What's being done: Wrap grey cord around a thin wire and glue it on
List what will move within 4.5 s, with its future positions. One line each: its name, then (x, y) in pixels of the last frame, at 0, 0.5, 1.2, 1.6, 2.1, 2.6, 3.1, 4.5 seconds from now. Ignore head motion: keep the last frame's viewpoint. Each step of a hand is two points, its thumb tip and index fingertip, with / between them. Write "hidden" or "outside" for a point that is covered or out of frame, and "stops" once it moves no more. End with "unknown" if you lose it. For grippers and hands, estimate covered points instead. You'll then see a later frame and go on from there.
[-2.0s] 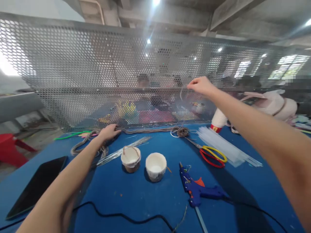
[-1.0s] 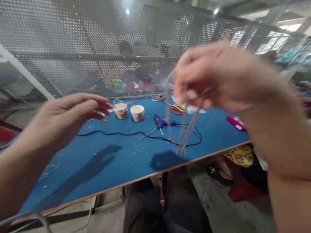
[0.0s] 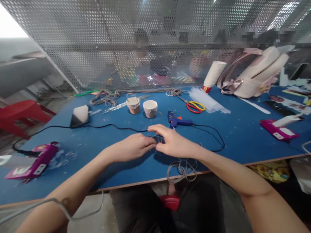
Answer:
grey cord: (182, 170) (183, 167) (179, 165) (180, 165) (178, 165) (180, 165) (179, 164) (172, 147)
thin wire partly wrapped in cord: (158, 134) (157, 135) (152, 138) (150, 142) (151, 141) (153, 141) (153, 141) (134, 143)
cut-down paper cup without handle: (150, 109) (150, 109) (150, 109) (150, 109) (150, 109) (146, 104) (150, 102) (150, 102)
left hand: (155, 145)/(153, 154) (151, 138)/(153, 146) (151, 136)/(150, 144) (146, 139)/(147, 143) (146, 138)/(147, 143) (144, 143)/(147, 145) (144, 141)/(146, 145) (122, 135)/(125, 140)
right hand: (159, 144)/(147, 131) (165, 146)/(163, 140) (156, 136)/(155, 141) (156, 130)/(154, 134) (159, 117)/(158, 123) (150, 108)/(149, 109) (157, 106)/(153, 101) (216, 100)/(212, 102)

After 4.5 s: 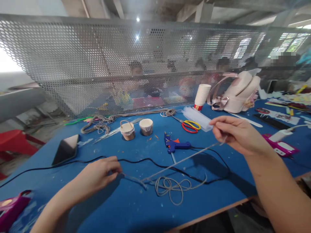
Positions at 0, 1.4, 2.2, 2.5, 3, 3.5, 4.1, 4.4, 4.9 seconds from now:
grey cord: (174, 185) (189, 171) (188, 184) (184, 181) (182, 178) (184, 179) (186, 164) stops
thin wire partly wrapped in cord: (130, 178) (120, 161) (136, 140) (135, 141) (136, 147) (137, 148) (139, 147) (137, 144) (136, 145)
left hand: (116, 171)/(119, 178) (103, 170)/(108, 166) (137, 151)/(136, 149) (139, 153)/(136, 156) (142, 164)/(135, 165) (141, 161)/(136, 164) (143, 162)/(138, 166) (140, 161)/(136, 164) (132, 159)/(135, 158)
right hand: (212, 126)/(208, 127) (188, 159)/(184, 159) (152, 155)/(145, 150) (145, 158)/(140, 154) (146, 165)/(141, 160) (141, 166)/(138, 168) (142, 173)/(134, 167) (141, 167)/(139, 170) (145, 156)/(138, 156)

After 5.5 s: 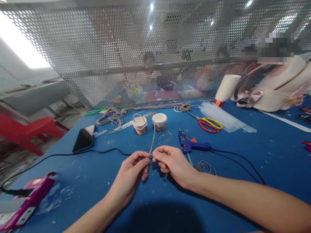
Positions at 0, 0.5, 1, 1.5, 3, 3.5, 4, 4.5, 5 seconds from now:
grey cord: (204, 168) (204, 169) (204, 170) (205, 167) (165, 186) (166, 186) stops
blue hot glue gun: (190, 145) (190, 145) (190, 145) (190, 145) (176, 169) (179, 170) (179, 170) (180, 172) (179, 174)
left hand: (152, 157)/(150, 157) (151, 157)/(148, 156) (152, 157)/(149, 159) (146, 152)/(144, 156) (151, 156)/(146, 163) (151, 157)/(147, 163) (151, 157)/(147, 163) (152, 158)/(148, 163) (153, 158)/(150, 165)
right hand: (152, 153)/(154, 157) (152, 155)/(154, 158) (150, 157)/(152, 159) (166, 176)/(160, 177) (178, 177)/(181, 179) (179, 177)/(181, 178) (180, 176)/(181, 178) (180, 178)/(180, 179) (181, 180)/(179, 180)

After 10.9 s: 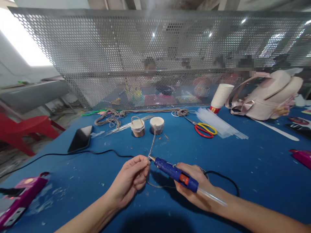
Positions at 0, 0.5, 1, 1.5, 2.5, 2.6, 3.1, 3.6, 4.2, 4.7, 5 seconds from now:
grey cord: (163, 187) (163, 187) (163, 187) (164, 187) (163, 187) (164, 187) (164, 187) (163, 187) (185, 185) (196, 178) (195, 183)
blue hot glue gun: (176, 174) (176, 174) (177, 175) (176, 176) (176, 176) (176, 176) (177, 176) (175, 179) (181, 164) (178, 145) (180, 144)
left hand: (150, 161)/(146, 167) (149, 160)/(145, 168) (150, 161)/(145, 168) (150, 160)/(146, 168) (149, 160)/(145, 167) (150, 160)/(145, 168) (149, 160)/(145, 169) (149, 160)/(146, 167) (147, 160)/(143, 168) (145, 157)/(142, 165) (148, 157)/(146, 164)
right hand: (176, 180)/(176, 179) (177, 181)/(176, 180) (176, 182)/(177, 181) (178, 183)/(177, 183) (178, 183)/(177, 183) (178, 183)/(177, 183) (179, 182)/(177, 181) (178, 185)/(176, 183) (184, 170)/(179, 166) (188, 146)/(181, 144) (163, 159)/(160, 155)

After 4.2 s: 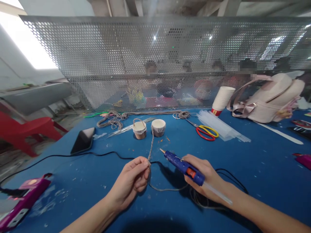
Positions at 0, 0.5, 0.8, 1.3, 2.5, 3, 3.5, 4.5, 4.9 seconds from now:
grey cord: (187, 188) (198, 181) (197, 186) (198, 173) stops
thin wire partly wrapped in cord: (152, 145) (150, 144) (154, 145) (157, 148) (156, 147) (157, 148) (158, 149) stops
blue hot glue gun: (184, 167) (179, 147) (182, 146) stops
left hand: (149, 162)/(145, 170) (147, 159)/(144, 167) (150, 160)/(148, 166) (150, 161)/(150, 165) (151, 160)/(148, 164) (153, 161)/(148, 165) (151, 159)/(147, 167) (149, 158)/(143, 168) (150, 160)/(144, 170)
right hand: (186, 173)/(181, 168) (190, 149)/(183, 146) (165, 161)/(162, 158) (151, 162)/(155, 163) (153, 160)/(157, 160) (154, 160)/(156, 160) (153, 161)/(156, 162) (149, 163)/(151, 164) (150, 161)/(151, 163)

